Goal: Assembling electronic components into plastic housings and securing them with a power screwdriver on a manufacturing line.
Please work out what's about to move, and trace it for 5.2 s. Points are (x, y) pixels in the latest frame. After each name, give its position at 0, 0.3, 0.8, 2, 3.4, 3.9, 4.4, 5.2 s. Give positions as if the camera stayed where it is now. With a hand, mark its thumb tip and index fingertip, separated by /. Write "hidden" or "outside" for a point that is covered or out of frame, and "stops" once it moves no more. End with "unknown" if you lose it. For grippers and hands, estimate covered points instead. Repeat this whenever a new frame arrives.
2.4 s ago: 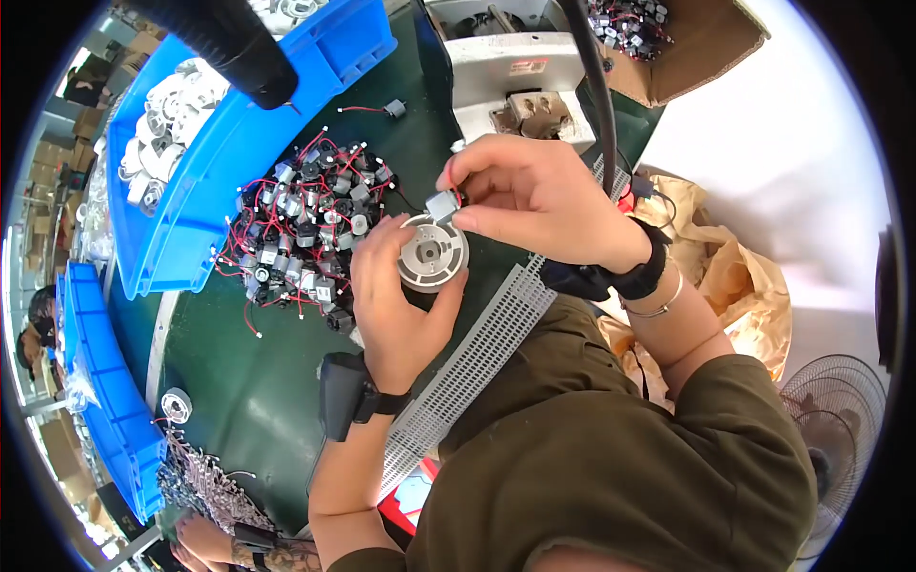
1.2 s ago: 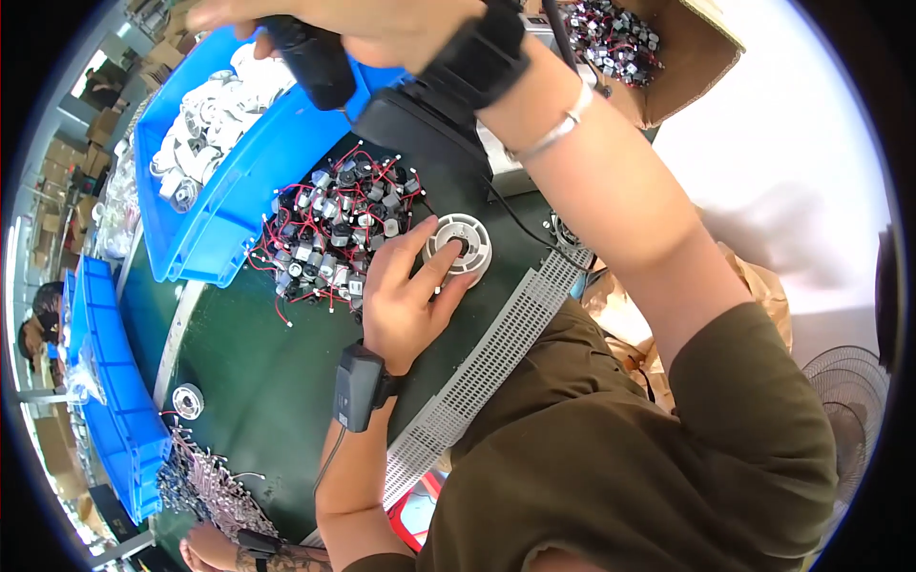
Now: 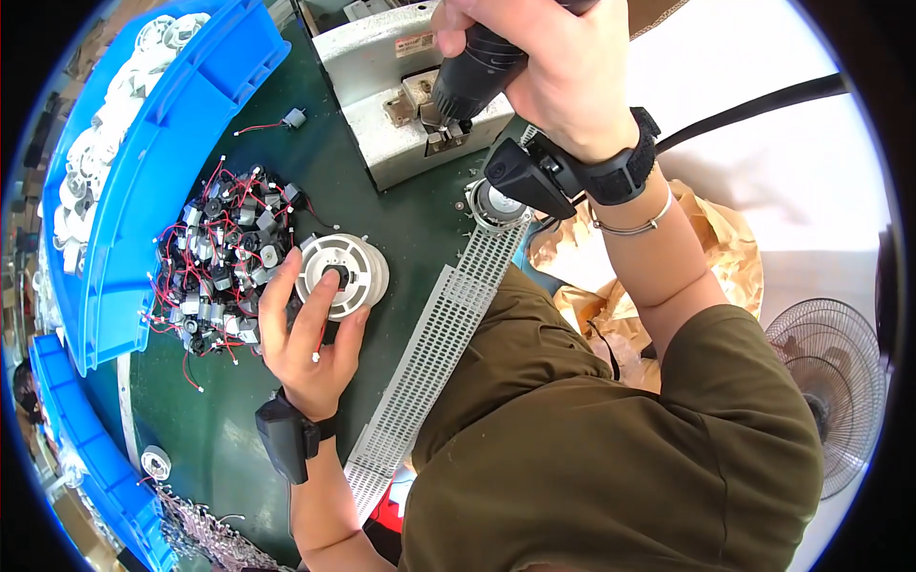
black power screwdriver: (484, 64) (486, 74) (496, 57) (515, 62) (357, 142) (338, 164) (352, 99) (75, 105)
round white plastic housing: hidden (333, 280) (331, 280) (331, 277) (335, 277) (338, 271) (292, 312) (181, 420)
small motor with red wire: hidden (335, 276) (342, 267) (336, 271) (348, 260) (350, 258) (318, 281) hidden
right hand: outside (436, 10)/outside outside outside (123, 228)/(124, 59) (150, 260)/(142, 189) unknown

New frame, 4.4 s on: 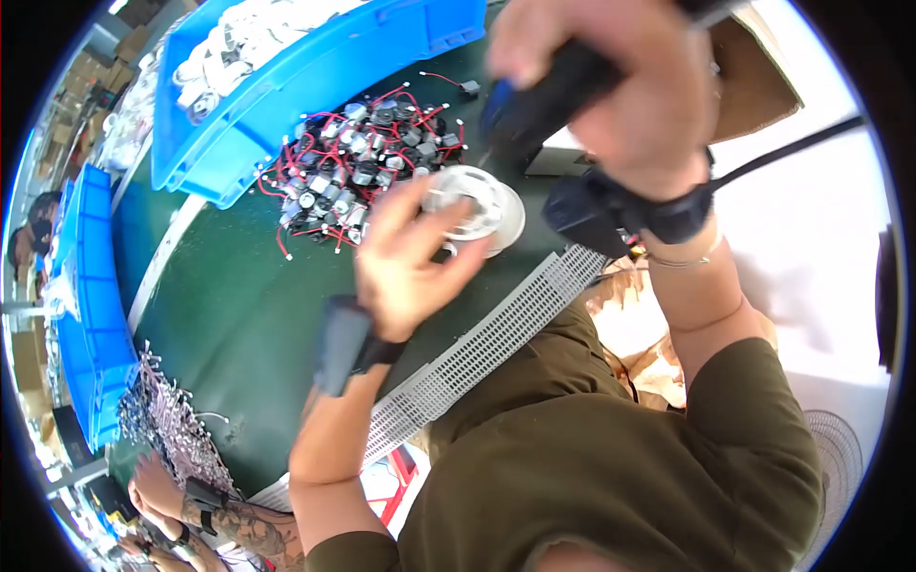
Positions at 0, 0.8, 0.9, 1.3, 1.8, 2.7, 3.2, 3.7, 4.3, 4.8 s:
black power screwdriver: (558, 89) outside outside outside outside outside outside outside outside (638, 73)
round white plastic housing: (465, 203) (262, 263) (243, 271) (185, 297) stops
round white plastic housing: hidden hidden hidden (223, 49) (478, 190) (479, 214) (485, 218) (487, 206) (491, 207) (474, 211)
small motor with red wire: hidden hidden hidden (405, 140) (553, 149) (500, 191) (500, 188) (500, 186) (495, 204) (475, 209)
left hand: (463, 230)/(450, 199) (217, 75)/(214, 54) (231, 72)/(228, 53) (216, 55)/(217, 57) (467, 225)/(465, 206) (492, 240)/(464, 179) (495, 247)/(476, 163) (505, 229)/(467, 164) (505, 238)/(499, 198) (482, 247)/(476, 204)
right hand: outside (368, 176)/(366, 166) (359, 166)/(356, 153) (424, 173)/(391, 133) (560, 166)/(555, 126) (509, 207)/(506, 181) (509, 215)/(490, 205) (501, 201)/(502, 174) outside outside

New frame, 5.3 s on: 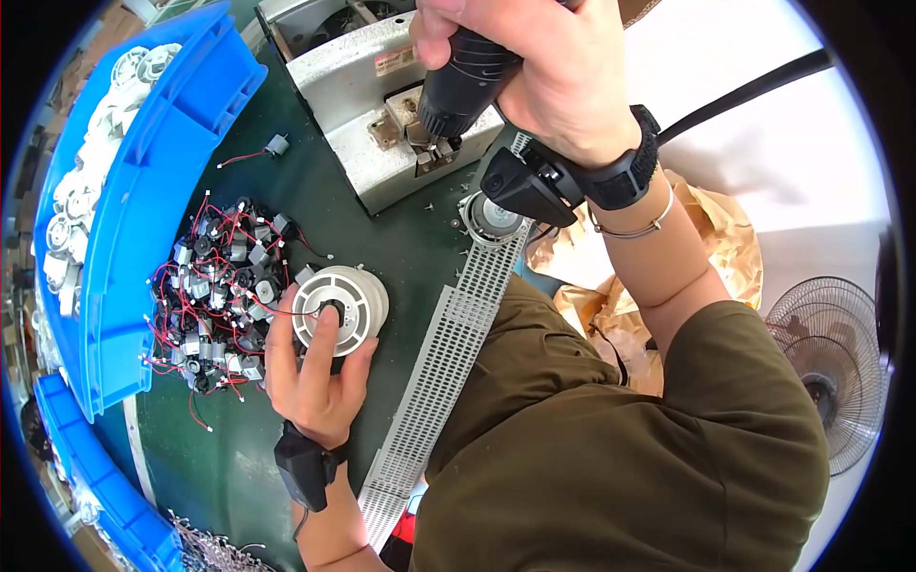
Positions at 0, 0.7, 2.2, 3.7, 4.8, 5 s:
black power screwdriver: (469, 74) (414, 121) (400, 176) (92, 128) stops
round white plastic housing: (332, 310) (332, 308) (330, 311) (162, 476) stops
round white plastic housing: hidden hidden hidden (111, 208) (338, 296) (341, 301)
small motor with red wire: (332, 309) (340, 294) (344, 286) hidden hidden hidden
small motor with red wire: hidden hidden hidden hidden (319, 254) (337, 271)
left hand: (362, 336)/(330, 306) (374, 320)/(339, 301) (376, 312)/(341, 295) (110, 241)/(98, 212) (366, 314)/(305, 274) (374, 312)/(289, 258)
right hand: outside (200, 110)/(161, 93) (172, 328)/(142, 215) (241, 219)/(241, 216) (343, 267)/(311, 231) (364, 272)/(329, 245)

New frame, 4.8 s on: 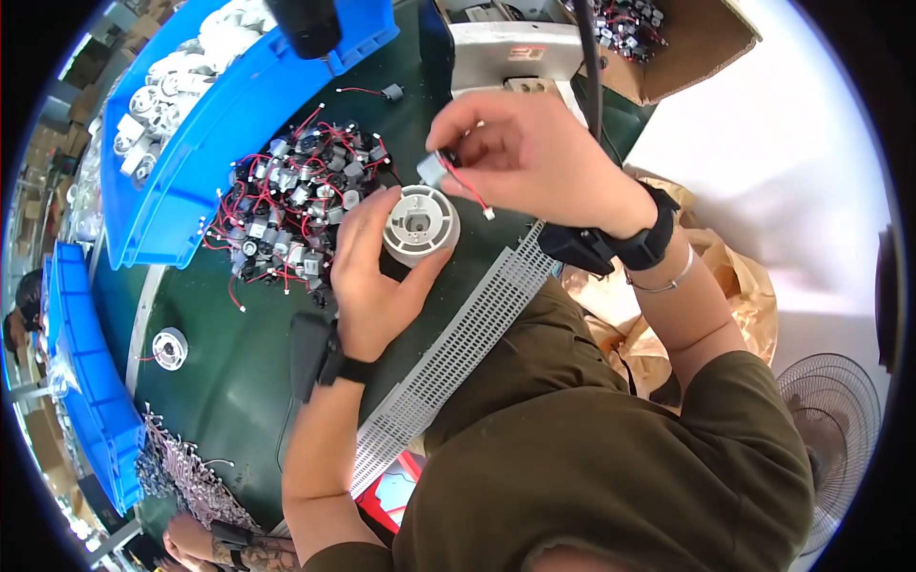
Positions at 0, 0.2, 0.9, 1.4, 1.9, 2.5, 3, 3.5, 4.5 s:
black power screwdriver: (305, 21) (305, 21) (305, 21) (269, 3) (563, 45) (588, 74) (571, 74) (592, 80) (578, 98)
small motor with red wire: (435, 167) (437, 192) (433, 214) (430, 228) (414, 223) (409, 232) (410, 231) (412, 231) (421, 224)
left hand: (435, 249)/(401, 193) (445, 247)/(399, 170) (443, 251)/(397, 194) (441, 262)/(430, 231) (416, 258)/(413, 222) (407, 266)/(409, 230) (405, 265)/(410, 228) (411, 265)/(414, 229) (424, 257)/(420, 224)
right hand: (450, 184)/(435, 148) (459, 200)/(438, 169) (443, 222)/(431, 207) unknown

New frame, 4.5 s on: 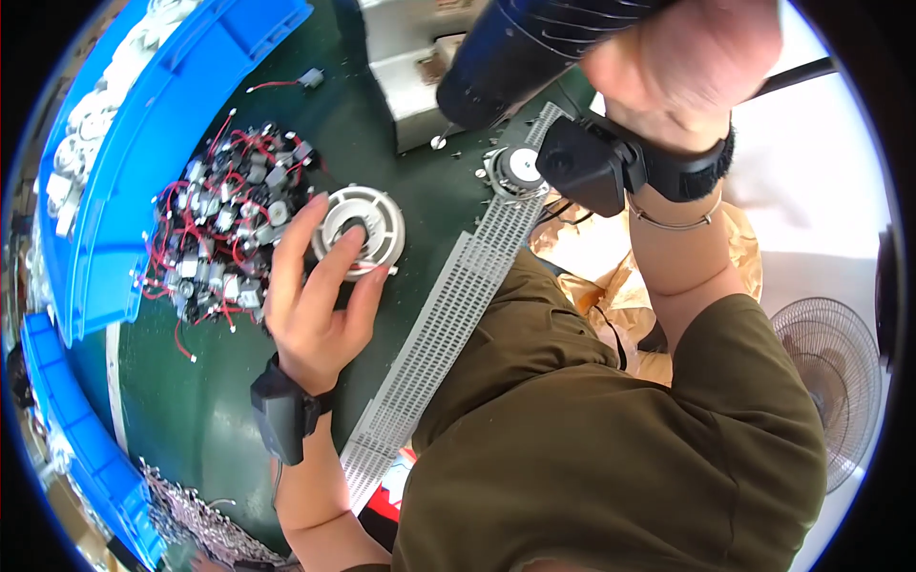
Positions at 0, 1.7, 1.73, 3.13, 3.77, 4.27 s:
black power screwdriver: (522, 50) (403, 10) (374, 4) (149, 31) stops
round white plastic housing: (356, 232) (292, 229) (241, 238) (145, 409) stops
round white plastic housing: hidden hidden hidden hidden (362, 223) (356, 243)
small motor with red wire: hidden hidden hidden (132, 235) (360, 81) (357, 219)
left hand: (367, 264)/(353, 230) (324, 257)/(291, 230) (269, 262)/(232, 244) (39, 181)/(40, 182) (383, 243)/(348, 180) (379, 260)/(318, 182)

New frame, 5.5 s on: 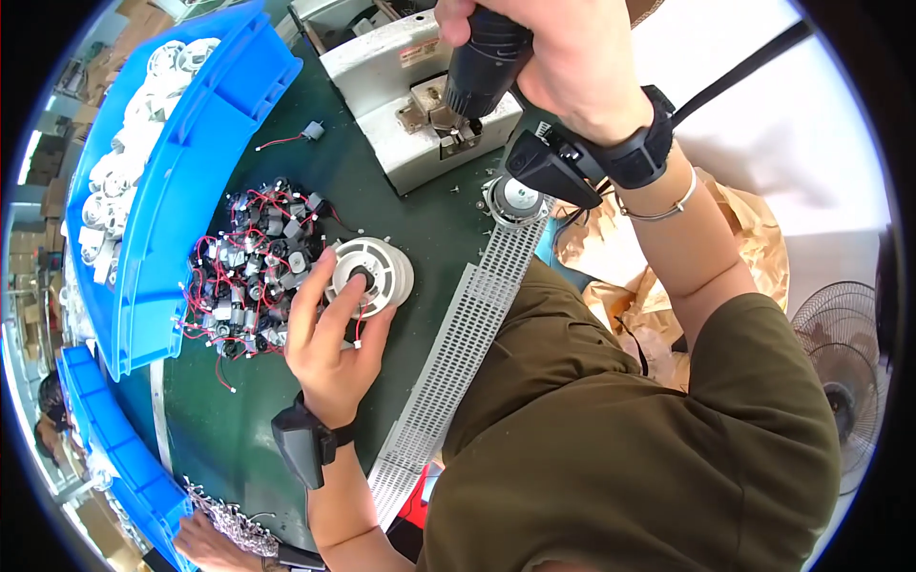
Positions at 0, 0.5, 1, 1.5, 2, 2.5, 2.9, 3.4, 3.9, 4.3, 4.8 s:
black power screwdriver: (487, 60) (480, 72) (483, 69) (446, 91) (393, 145) (397, 162) (376, 158) (387, 184) (363, 82) (203, 82) (203, 82)
round white plastic housing: (364, 276) (362, 281) (366, 278) (370, 268) (380, 259) (385, 261) (385, 264) (389, 261) (308, 276) (167, 409) (164, 424)
small motor with red wire: (362, 276) (361, 281) (363, 279) (367, 270) (372, 266) (375, 266) (375, 267) (378, 264) (307, 283) hidden hidden
left hand: (380, 309)/(357, 280) (380, 314)/(359, 283) (381, 311)/(359, 280) (386, 302)/(365, 276) (391, 297)/(365, 274) (395, 296)/(370, 273) (394, 300)/(370, 274) (397, 302)/(370, 273) (322, 305)/(287, 300) (178, 399)/(156, 406) (124, 212)/(117, 188)
right hand: outside outside outside outside (183, 237)/(189, 173) (188, 242)/(197, 171) (174, 244)/(169, 166) (164, 225)/(195, 151) (98, 179)/(120, 112) (219, 249)/(185, 249) (231, 213)/(218, 208)

